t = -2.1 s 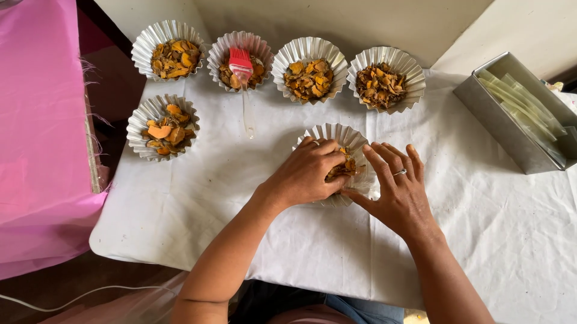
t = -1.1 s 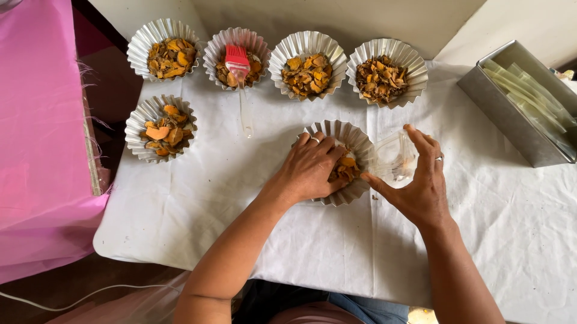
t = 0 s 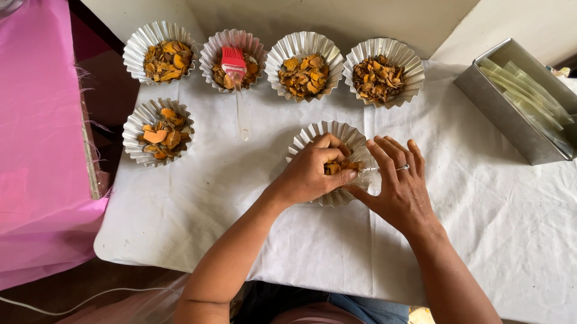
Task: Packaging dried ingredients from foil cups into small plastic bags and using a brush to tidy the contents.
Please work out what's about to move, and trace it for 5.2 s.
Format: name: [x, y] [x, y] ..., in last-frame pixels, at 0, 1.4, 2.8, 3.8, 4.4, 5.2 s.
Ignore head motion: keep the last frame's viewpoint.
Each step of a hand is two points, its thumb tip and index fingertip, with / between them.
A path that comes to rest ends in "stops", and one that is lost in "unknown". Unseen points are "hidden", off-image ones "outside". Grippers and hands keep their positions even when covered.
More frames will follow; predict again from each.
left hand: [355, 177]/[345, 174] [336, 164]/[327, 153] [360, 195]/[363, 171] [317, 181]/[324, 164] [327, 178]/[323, 165] [343, 154]/[340, 145]
right hand: [346, 186]/[368, 139] [355, 182]/[380, 134] [347, 188]/[382, 137] [349, 183]/[377, 133] [351, 182]/[378, 134] [345, 185]/[370, 137]

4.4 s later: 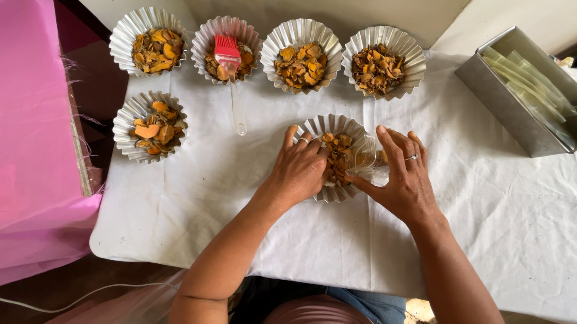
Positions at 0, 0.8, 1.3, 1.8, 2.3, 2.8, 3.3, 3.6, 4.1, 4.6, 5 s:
small clear plastic bag: [368, 157] [363, 159] [367, 166] [372, 163] [371, 164] [374, 161] [416, 137] [393, 144] [384, 149] [369, 156] [363, 158]
left hand: [326, 171]/[321, 158] [343, 147]/[339, 138] [350, 158]/[364, 149] [364, 175]/[359, 154] [371, 196]/[369, 166] [363, 182]/[369, 156] [355, 174]/[352, 142] [342, 171]/[340, 145] [338, 162]/[331, 156] [340, 160]/[339, 145] [339, 164]/[347, 143]
right hand: [350, 176]/[379, 126] [343, 179]/[370, 130] [345, 176]/[374, 128] [349, 173]/[383, 127] [352, 180]/[382, 131] [354, 181]/[389, 131] [389, 151]/[448, 108] [369, 165]/[423, 121] [365, 168]/[406, 123] [357, 172]/[383, 130] [351, 177]/[380, 134]

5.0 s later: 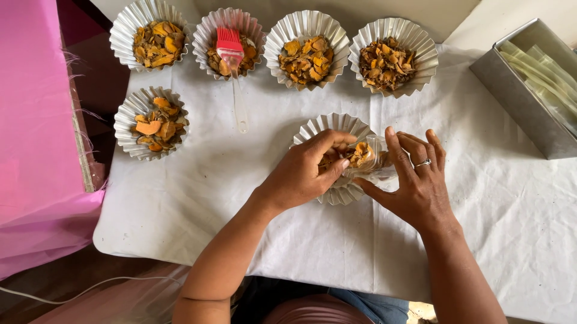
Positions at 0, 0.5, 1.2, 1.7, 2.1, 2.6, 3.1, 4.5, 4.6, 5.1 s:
small clear plastic bag: [370, 157] [368, 163] [379, 157] [357, 145] [308, 131] [303, 126] [306, 126] [319, 130] [319, 132] [321, 128]
fluted foil cup of dried slices: [334, 159] [334, 159] [333, 159] [313, 158] [310, 163] stops
left hand: [344, 164]/[353, 142] [350, 157]/[355, 151] [329, 159]/[324, 148] [289, 163]/[289, 143] [312, 142]/[301, 132] [298, 141]/[295, 122] [295, 139]/[291, 134] [309, 149]/[317, 134] [312, 151]/[317, 139] [299, 141]/[313, 134]
right hand: [356, 177]/[388, 133] [354, 182]/[380, 135] [359, 173]/[402, 126] [344, 173]/[361, 105] [307, 167]/[309, 100] [306, 138]/[312, 134] [313, 113]/[319, 130] [315, 158]/[325, 88] [317, 158]/[326, 95] [358, 183]/[382, 127]

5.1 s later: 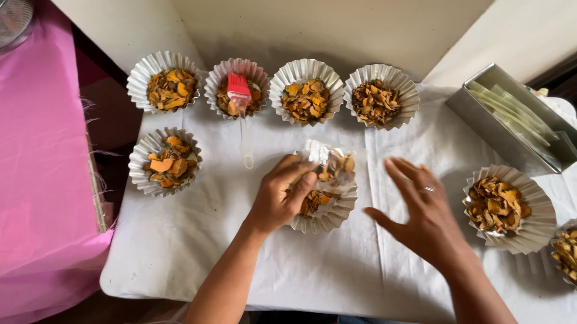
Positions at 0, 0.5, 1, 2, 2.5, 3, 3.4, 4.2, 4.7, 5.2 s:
small clear plastic bag: [330, 164] [330, 168] [331, 172] [356, 183] [364, 184] [359, 191] [361, 187] [363, 178] [385, 182] [412, 165]
fluted foil cup of dried slices: [318, 195] [318, 195] [318, 195] [355, 201] [365, 202] [370, 203] [368, 204] [359, 190] [361, 190] [358, 184]
fluted foil cup of dried slices: [508, 209] [510, 208] [465, 154] [451, 137] stops
fluted foil cup of dried slices: [566, 254] [566, 254] [566, 254] [566, 254] [475, 188] [254, 201] [240, 163] [235, 158] stops
left hand: [311, 176]/[323, 169] [309, 170]/[312, 163] [306, 168]/[314, 167] [332, 181]/[340, 178] [343, 185]/[351, 179] [354, 190]/[351, 197] [350, 193]/[352, 189] [341, 185]/[347, 176] [388, 214]/[374, 195] [334, 174]/[335, 164]
right hand: [366, 212]/[383, 161] [471, 231]/[471, 222] [435, 177]/[439, 185] unknown

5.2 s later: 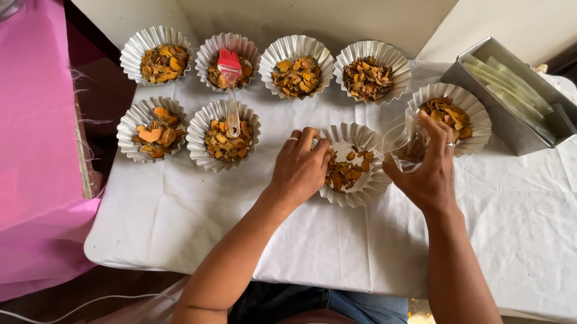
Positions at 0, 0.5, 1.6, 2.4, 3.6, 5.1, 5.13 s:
small clear plastic bag: [404, 144] [391, 150] [411, 152] [380, 164] [385, 159] [444, 142] [442, 141]
fluted foil cup of dried slices: [350, 166] [333, 172] [336, 171] [388, 157] stops
left hand: [325, 155]/[327, 146] [304, 159]/[309, 144] [334, 181]/[341, 168] [342, 168]/[350, 162] [367, 143]/[375, 130] [369, 204]/[357, 176] [363, 213]/[354, 186]
right hand: [389, 160]/[423, 115] [371, 168]/[407, 117] [391, 175]/[417, 122] [368, 192]/[378, 139] [369, 178]/[403, 124] [411, 145]/[476, 108] [412, 150]/[464, 110]

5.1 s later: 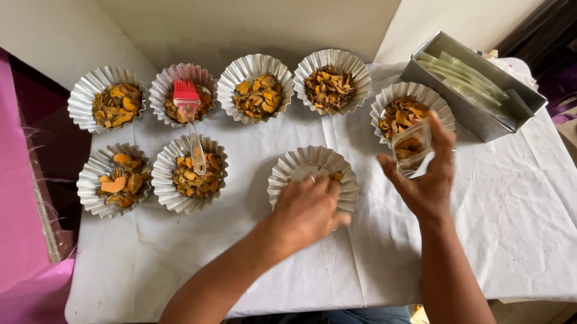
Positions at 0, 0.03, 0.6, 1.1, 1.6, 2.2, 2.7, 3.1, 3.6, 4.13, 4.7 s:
small clear plastic bag: [411, 149] [409, 149] [392, 158] [372, 172] [368, 145] [362, 150] [365, 151] [367, 144] [363, 151] [401, 164] [424, 157]
left hand: [349, 219]/[334, 191] [346, 228]/[333, 201] [364, 198]/[348, 182] [372, 194]/[372, 177] [351, 168]/[353, 151] [351, 168]/[350, 152] [344, 173]/[357, 155] [346, 164]/[354, 145] [347, 168]/[358, 144] [364, 183]/[373, 138] [338, 188]/[346, 186]
right hand: [380, 156]/[435, 112] [381, 162]/[425, 115] [363, 188]/[408, 121] [345, 200]/[390, 146] [412, 147]/[405, 139] [396, 154]/[392, 160] [402, 148]/[397, 150] [402, 147]/[396, 151] [387, 152]/[406, 129] [382, 180]/[429, 133] [398, 166]/[447, 127]

